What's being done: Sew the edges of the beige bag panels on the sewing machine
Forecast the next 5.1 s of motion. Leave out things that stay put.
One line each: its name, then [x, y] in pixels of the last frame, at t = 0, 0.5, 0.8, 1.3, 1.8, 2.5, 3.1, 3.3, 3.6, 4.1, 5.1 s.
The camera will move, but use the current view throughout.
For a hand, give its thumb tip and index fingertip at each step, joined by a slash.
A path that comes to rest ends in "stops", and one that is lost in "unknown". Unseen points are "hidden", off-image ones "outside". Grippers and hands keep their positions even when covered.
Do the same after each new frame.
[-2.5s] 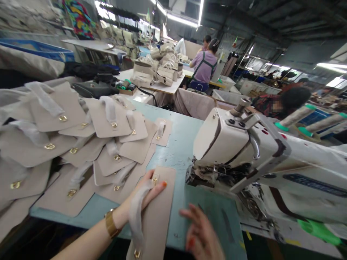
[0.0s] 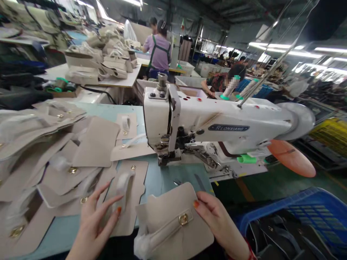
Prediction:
beige bag panel with handle: [173, 225] [164, 234] [159, 217] [146, 212] [143, 212] [142, 219] [139, 243] [140, 249] [142, 249] [136, 238] [131, 224]
beige bag panel with handle: [125, 196] [111, 203] stops
left hand: [119, 209]/[125, 197] [147, 241]/[152, 238] [146, 240]/[148, 244] [142, 234]/[143, 234] [142, 237]/[140, 240] [137, 246]/[140, 247] outside outside outside outside [125, 247]/[122, 232]
right hand: [192, 200]/[184, 202] [188, 189]/[177, 192] [178, 217]/[172, 195] [145, 257]/[142, 240] outside/[133, 246] outside/[132, 259] outside outside outside outside [176, 239]/[170, 225]

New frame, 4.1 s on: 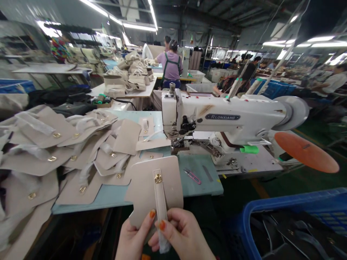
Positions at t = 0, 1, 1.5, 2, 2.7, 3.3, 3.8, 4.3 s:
beige bag panel with handle: [156, 190] [152, 190] [149, 158] [154, 144] [157, 142] stops
left hand: [153, 214]/[151, 228] [149, 199]/[146, 193] [149, 160]/[146, 158] unknown
right hand: [160, 220]/[154, 228] [183, 195]/[179, 190] [166, 171]/[164, 178] [170, 151]/[165, 163] [170, 146]/[165, 157] [169, 147]/[163, 157] [168, 147]/[160, 155] [166, 147]/[158, 154]

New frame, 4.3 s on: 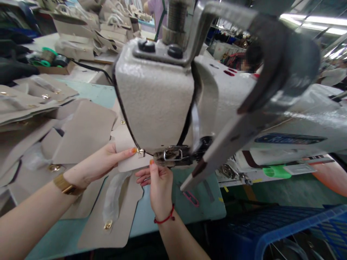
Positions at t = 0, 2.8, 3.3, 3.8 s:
beige bag panel with handle: [133, 150] [125, 180] [127, 180] [105, 183]
pink thread snips: [191, 197] [185, 183] [195, 188] [195, 188]
right hand: [151, 162]/[136, 176] [183, 186]/[180, 188] [171, 178]/[164, 188] [161, 170]/[153, 178]

